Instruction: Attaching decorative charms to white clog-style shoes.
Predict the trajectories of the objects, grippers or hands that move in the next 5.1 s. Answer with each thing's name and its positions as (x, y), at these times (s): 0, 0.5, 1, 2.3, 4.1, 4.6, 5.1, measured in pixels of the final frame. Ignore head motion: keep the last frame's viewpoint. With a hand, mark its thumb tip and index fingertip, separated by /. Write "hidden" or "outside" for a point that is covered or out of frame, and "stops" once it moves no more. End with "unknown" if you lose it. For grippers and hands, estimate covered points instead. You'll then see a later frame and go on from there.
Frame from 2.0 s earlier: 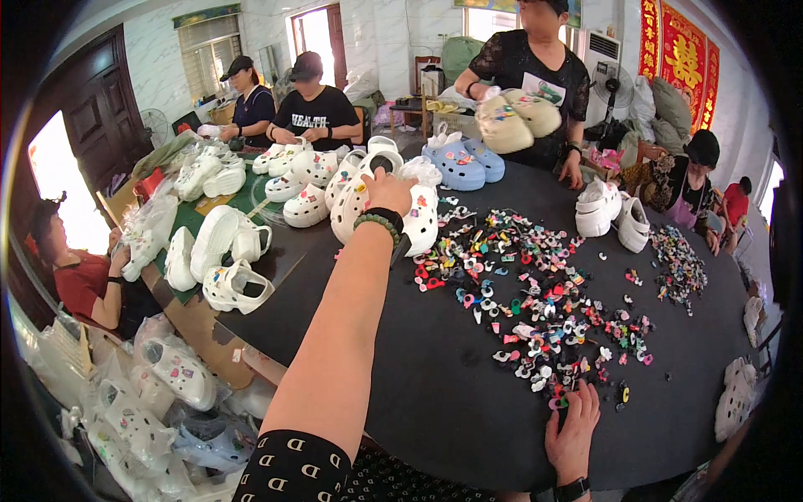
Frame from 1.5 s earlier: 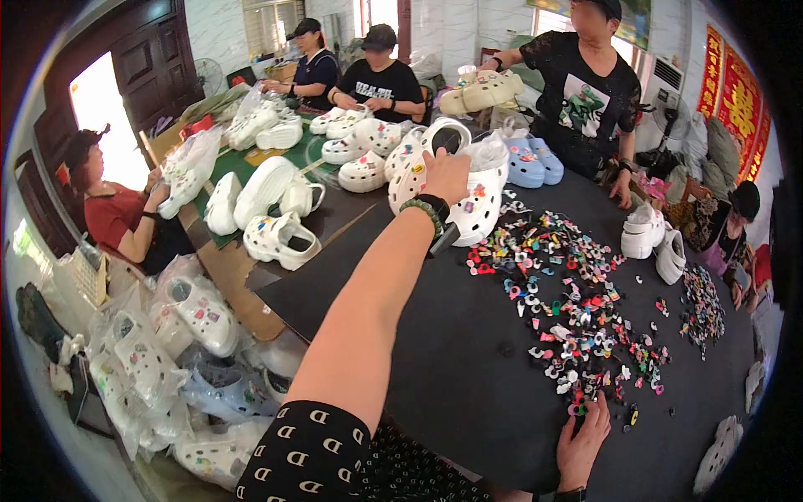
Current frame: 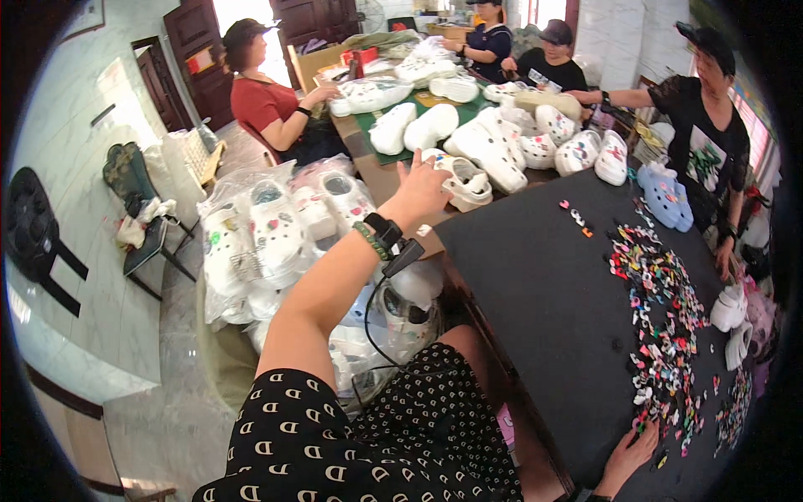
bagged pair of white clogs: (279, 228) (272, 250) (375, 162) (632, 432) hidden hidden hidden
bagged pair of white clogs: (336, 203) (336, 203) (336, 203) (336, 203) (341, 214) (453, 272) outside
left hand: (447, 198)/(447, 178) (267, 201)/(245, 202) (305, 126)/(314, 112) (567, 362)/(586, 367) (313, 183)/(308, 184) (399, 187)/(402, 177) (558, 378)/(572, 381)
right hand: (638, 433)/(651, 422) (632, 435)/(648, 421) (624, 435)/(643, 422) (610, 436)/(640, 415) unknown

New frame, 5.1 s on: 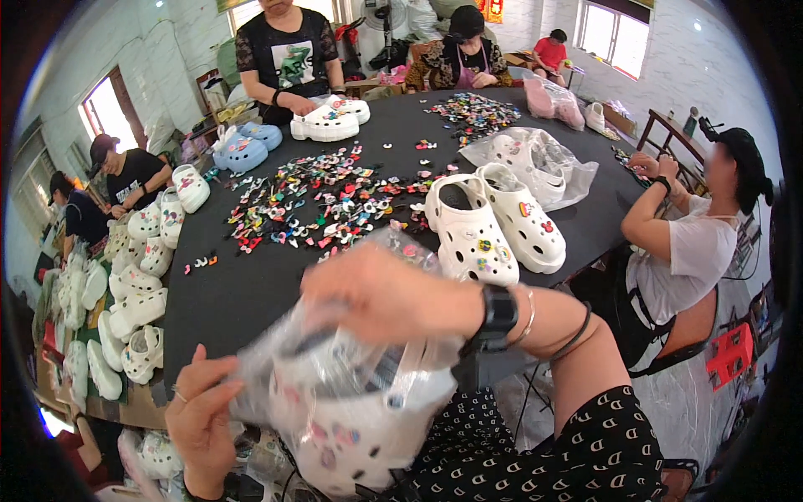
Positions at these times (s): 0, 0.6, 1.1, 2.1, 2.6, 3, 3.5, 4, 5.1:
bagged pair of white clogs: (358, 392) (479, 130) (456, 138) (456, 138) (456, 138) (456, 138) (456, 138) (456, 138) hidden
bunch of bagged white clogs: hidden hidden hidden outside outside outside hidden (219, 446) (471, 114)
left hand: (225, 400)/(229, 391) (142, 422)/(141, 415) unknown
right hand: (318, 313)/(320, 305) (505, 117)/(510, 113) (287, 209)/(283, 205) (429, 140)/(420, 132) unknown

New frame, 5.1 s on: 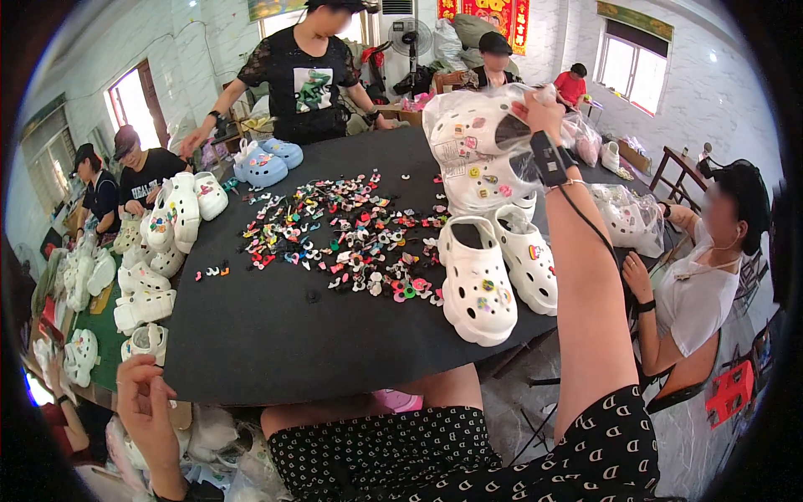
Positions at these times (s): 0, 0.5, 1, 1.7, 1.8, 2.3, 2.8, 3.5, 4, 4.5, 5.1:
bunch of bagged white clogs: (487, 151) (497, 168) (486, 175) (496, 211) stops
white clog with rainbow charm: (476, 281) (476, 281) (476, 281) (469, 283) (465, 284) (337, 309) (257, 403) (254, 392) (249, 364) stops
white clog with red charm: (528, 260) (528, 260) (528, 260) (520, 281) (516, 284) (372, 280) (240, 339) (252, 337) (236, 302) (238, 300) (243, 299)
left hand: (150, 383)/(149, 375) (196, 413)/(196, 410) (252, 437)/(249, 432) (257, 440)/(258, 439) (256, 440)/(256, 439) (245, 430)/(244, 427) (238, 384)/(207, 354) (243, 339)/(231, 327) (251, 323)/(231, 331) stops
right hand: (510, 98)/(512, 96) (416, 154)/(420, 142) (437, 221)/(429, 203) (505, 278)/(493, 244) (503, 279)/(494, 249) (395, 280)/(379, 268) (254, 369)/(223, 367) (309, 418)/(317, 403) (312, 378)/(316, 367) (368, 345)/(370, 334) (391, 290)/(393, 275)

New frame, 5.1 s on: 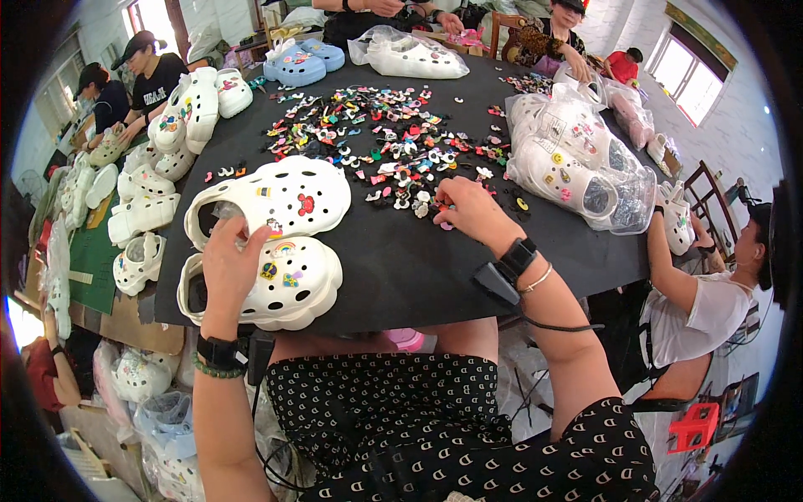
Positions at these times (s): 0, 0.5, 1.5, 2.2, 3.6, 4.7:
small green and pink charm: hidden (442, 200) (282, 212) hidden (294, 207) (305, 204)
left hand: (267, 229)/(244, 235) (269, 229)/(246, 236) (274, 229)/(255, 238) (277, 233)/(260, 241) (270, 228)/(254, 238) (269, 226)/(255, 235)
right hand: (440, 217)/(446, 201) (443, 203)/(441, 196) (291, 213)/(290, 205) (288, 209)/(256, 175) (302, 207)/(300, 202) (307, 199)/(309, 194)

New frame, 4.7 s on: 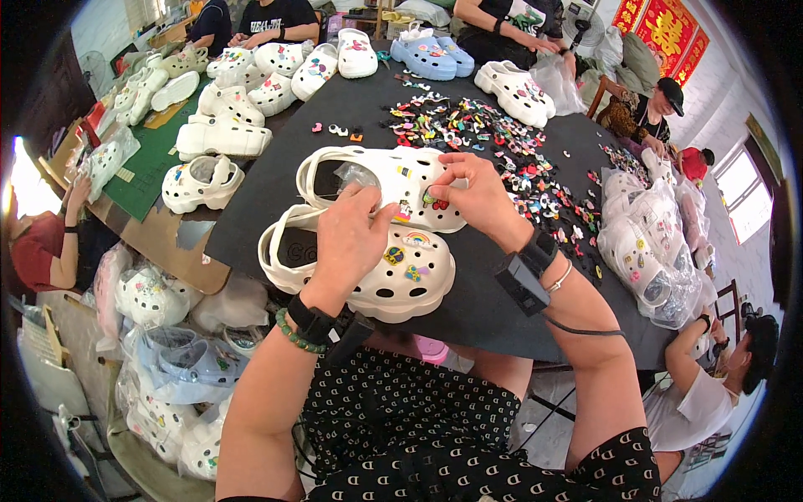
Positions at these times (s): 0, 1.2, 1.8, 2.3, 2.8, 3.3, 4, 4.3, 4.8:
small green and pink charm: (428, 200) (415, 210) (426, 199) (427, 201) (419, 203) (419, 200) (417, 196) (418, 196) (427, 167)
left hand: (393, 208)/(373, 211) (391, 218)/(370, 221) (395, 209)/(374, 213) (396, 211)/(375, 213) (396, 214)/(375, 216) (394, 212)/(372, 213) (389, 210)/(364, 212) (387, 209)/(361, 211) (366, 207)/(350, 189)
right hand: (432, 196)/(436, 192) (416, 211)/(409, 155) (435, 195)/(430, 192) (430, 193)/(427, 147) (422, 201)/(417, 153) (423, 198)/(419, 155) (420, 203)/(426, 144) (479, 219)/(481, 194) (580, 270)/(580, 265)

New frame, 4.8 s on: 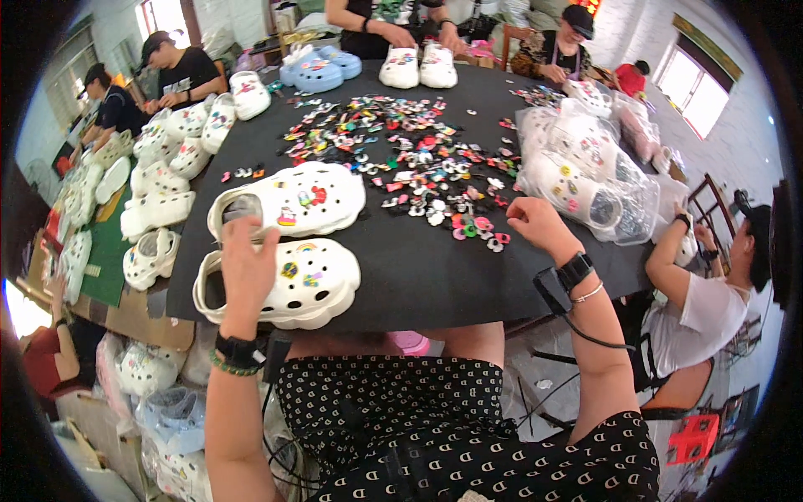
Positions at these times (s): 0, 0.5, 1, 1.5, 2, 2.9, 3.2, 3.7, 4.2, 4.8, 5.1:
white clog with rainbow charm: (284, 282) (284, 280) (310, 272) (305, 275) (302, 272) (295, 279) stops
small pink charm: hidden (506, 237) (503, 237) (492, 236) (373, 287) (329, 279) (332, 278) (334, 282) (337, 285) (335, 283) (329, 278)
left hand: (270, 233)/(253, 223) (249, 250)/(249, 272) (298, 260)/(300, 266) (300, 261)/(306, 265) (303, 259)/(313, 258) (306, 263)/(319, 259) (318, 275)/(323, 256) (328, 288)/(324, 260) (329, 280)/(320, 256) (327, 281)/(313, 260) (326, 282)/(310, 256)
right hand: (512, 220)/(511, 216) (505, 232)/(510, 226) (502, 255)/(503, 237) (493, 239)/(494, 234) (377, 287)/(375, 280) (334, 276)/(338, 271) (339, 275)/(335, 265) (350, 279)/(308, 224) (341, 285)/(310, 222) (338, 285)/(311, 227) (336, 279)/(308, 228)

